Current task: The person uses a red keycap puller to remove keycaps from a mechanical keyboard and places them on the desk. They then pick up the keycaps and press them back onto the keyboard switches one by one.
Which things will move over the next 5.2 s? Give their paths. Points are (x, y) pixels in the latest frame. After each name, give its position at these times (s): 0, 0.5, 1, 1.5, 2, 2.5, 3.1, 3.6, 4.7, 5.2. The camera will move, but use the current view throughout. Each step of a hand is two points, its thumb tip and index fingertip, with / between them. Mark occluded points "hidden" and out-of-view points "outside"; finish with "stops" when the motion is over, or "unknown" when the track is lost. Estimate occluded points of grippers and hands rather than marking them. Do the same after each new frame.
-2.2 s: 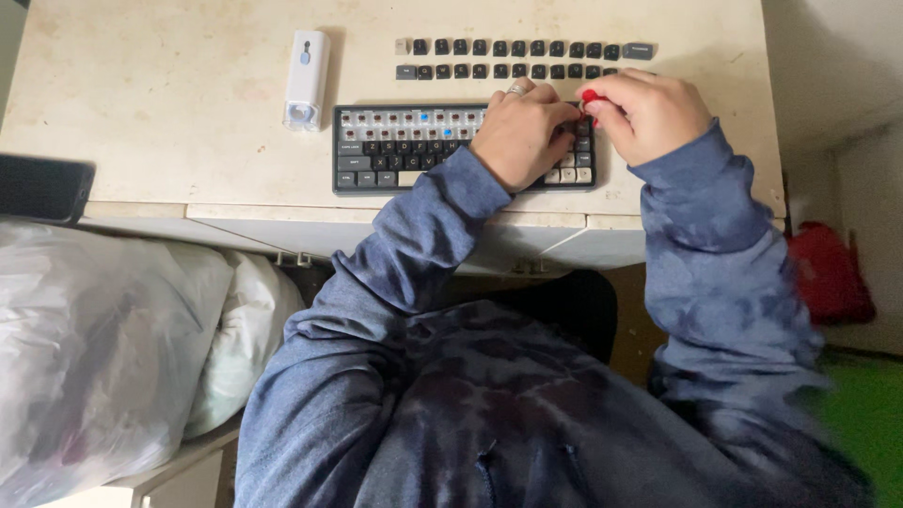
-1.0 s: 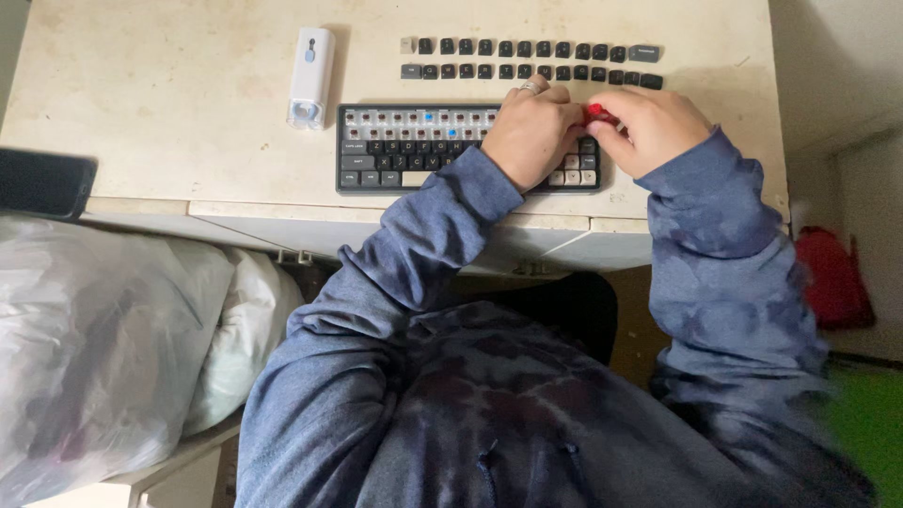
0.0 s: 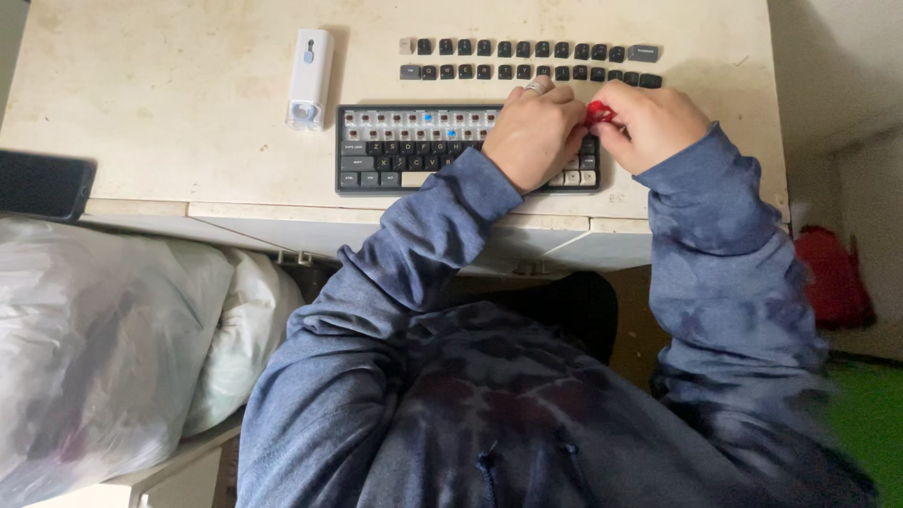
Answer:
red keycap puller: (598, 113) (594, 113) (593, 106) (602, 112) (623, 116) (618, 125) (616, 121) (613, 104) (619, 112) (612, 117)
right hand: (596, 125)/(600, 109) (589, 125)/(605, 114) (585, 120)/(605, 109) (590, 131)/(589, 89) (606, 133)/(607, 128) (599, 130)/(604, 123) (595, 127)/(599, 119) (596, 120)/(606, 91) (605, 125)/(610, 105) (603, 118)/(608, 100)

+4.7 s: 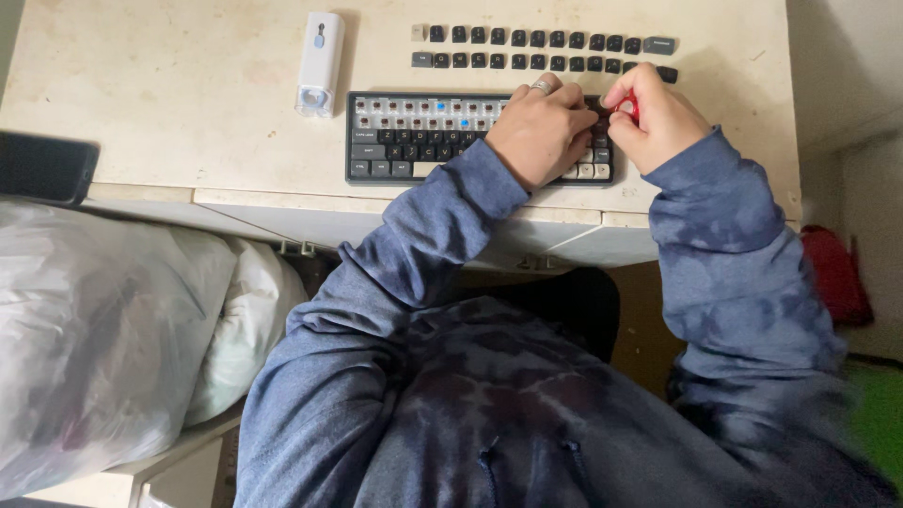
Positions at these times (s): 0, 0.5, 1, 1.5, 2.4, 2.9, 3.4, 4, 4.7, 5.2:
red keycap puller: (628, 107) (620, 112) (631, 112) (633, 112) (612, 116) (607, 107) (609, 111) (605, 107) (610, 104) (613, 100)
left hand: (583, 141)/(589, 124) (582, 135)/(590, 107) (583, 137)/(595, 107) (585, 139)/(594, 110) (582, 142)/(584, 118) (591, 129)/(585, 119) (588, 132)/(582, 124) (582, 128)/(581, 122) (590, 123)/(593, 113) (592, 117)/(592, 112)
right hand: (613, 120)/(618, 100) (611, 114)/(617, 95) (622, 118)/(622, 110) (626, 118)/(624, 111) (613, 121)/(610, 110) (604, 120)/(612, 115) (603, 131)/(619, 113) (594, 127)/(606, 113) (605, 117)/(611, 117) (610, 113)/(610, 116)

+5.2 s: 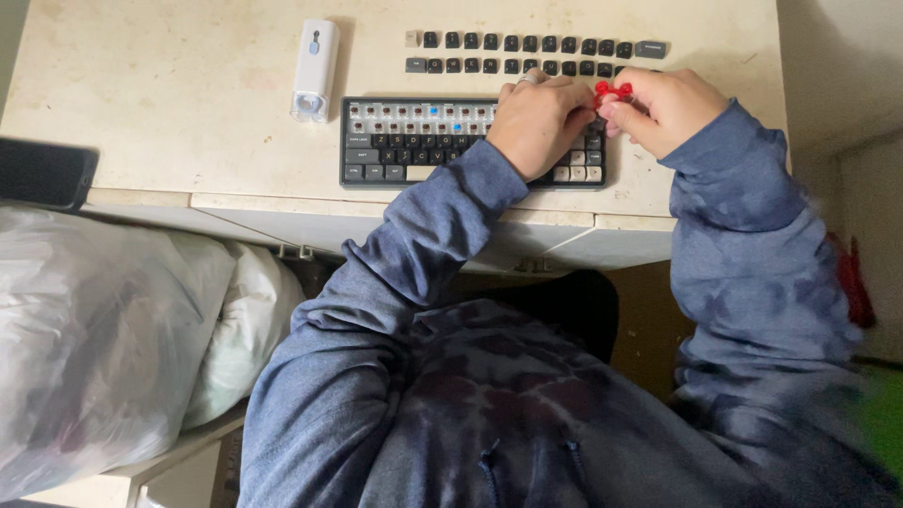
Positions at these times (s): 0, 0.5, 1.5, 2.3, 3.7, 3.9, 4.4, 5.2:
red keycap puller: (608, 95) (600, 83) (630, 126) (614, 135) (627, 117) stops
mechanical keyboard: (474, 143) (474, 143) (474, 143) (474, 143) (474, 143) (474, 143) (474, 143) (484, 126)
small gray keycap: hidden (578, 108) (590, 102) (616, 99) (668, 83) (663, 78) (666, 70) (670, 54)
left hand: (588, 112)/(588, 108) (571, 119)/(567, 100) (578, 124)/(584, 99) (595, 108)/(612, 79) (671, 238)/(662, 164) (671, 236)/(660, 163) (672, 235)/(663, 161) (519, 169)/(489, 87)
right hand: (606, 108)/(606, 111) (599, 97)/(596, 95) (623, 134)/(626, 105) (613, 109)/(619, 86) (667, 88)/(672, 69) (657, 84)/(652, 74) (662, 83)/(647, 79) (542, 136)/(556, 94)

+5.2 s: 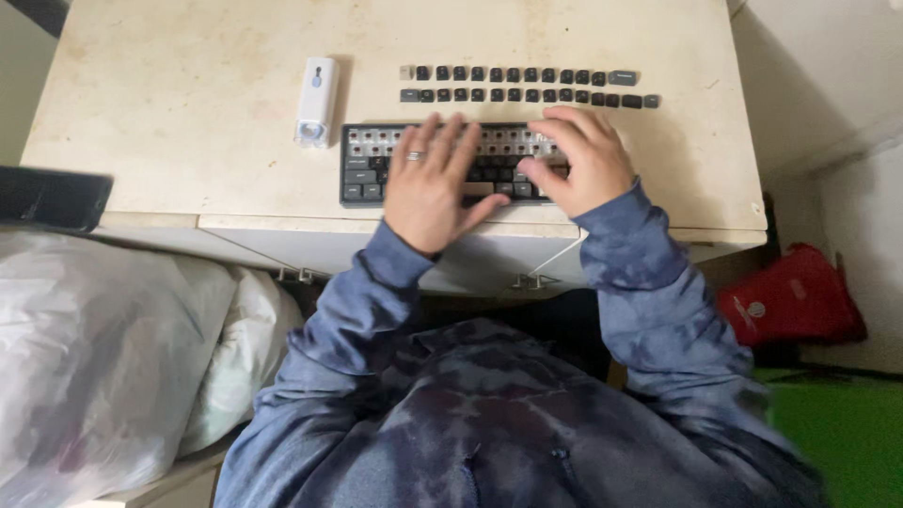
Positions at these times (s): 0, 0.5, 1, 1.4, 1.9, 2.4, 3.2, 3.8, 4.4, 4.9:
red keycap puller: (601, 152) (601, 152) (601, 152) (601, 143) (602, 151) (620, 173) (607, 154) (527, 163) (490, 168) (469, 162)
mechanical keyboard: (466, 164) (475, 157) (475, 158) (481, 166) (484, 166) (478, 166) (500, 164) (562, 168) stops
left hand: (504, 198)/(471, 123) (445, 206)/(393, 134) (448, 210)/(394, 131) (447, 205)/(391, 119) (448, 210)/(399, 131) (433, 214)/(382, 134) (449, 210)/(393, 125) (470, 198)/(446, 155) (465, 183)/(467, 168) (447, 184)/(440, 168)
right hand: (525, 166)/(536, 127) (503, 208)/(528, 125) (520, 202)/(569, 101) (611, 158)/(606, 130) (619, 158)/(607, 148) (629, 186)/(634, 180) (582, 160)/(583, 136) (513, 181)/(518, 154) (485, 179)/(486, 165) (483, 170)/(479, 163)

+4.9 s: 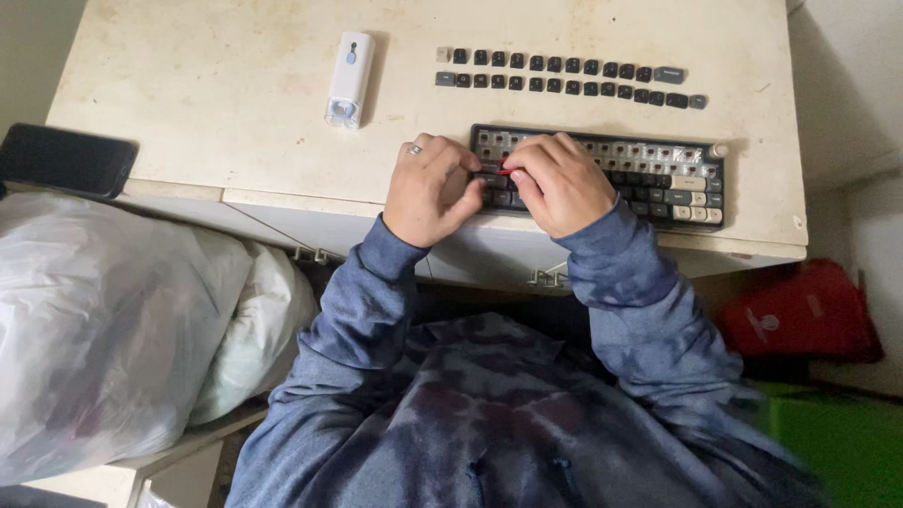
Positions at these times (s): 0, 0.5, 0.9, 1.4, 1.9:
red keycap puller: (508, 171) (540, 150) (571, 164) (592, 124) (653, 66)
left hand: (477, 186)/(473, 169) (466, 159)/(464, 156) (464, 167)/(463, 156) (573, 336)/(552, 298) (562, 398)/(556, 382)
right hand: (516, 174)/(513, 167) (548, 159)/(549, 153) (563, 184)/(569, 176) (587, 118)/(589, 109) (654, 87)/(657, 73)

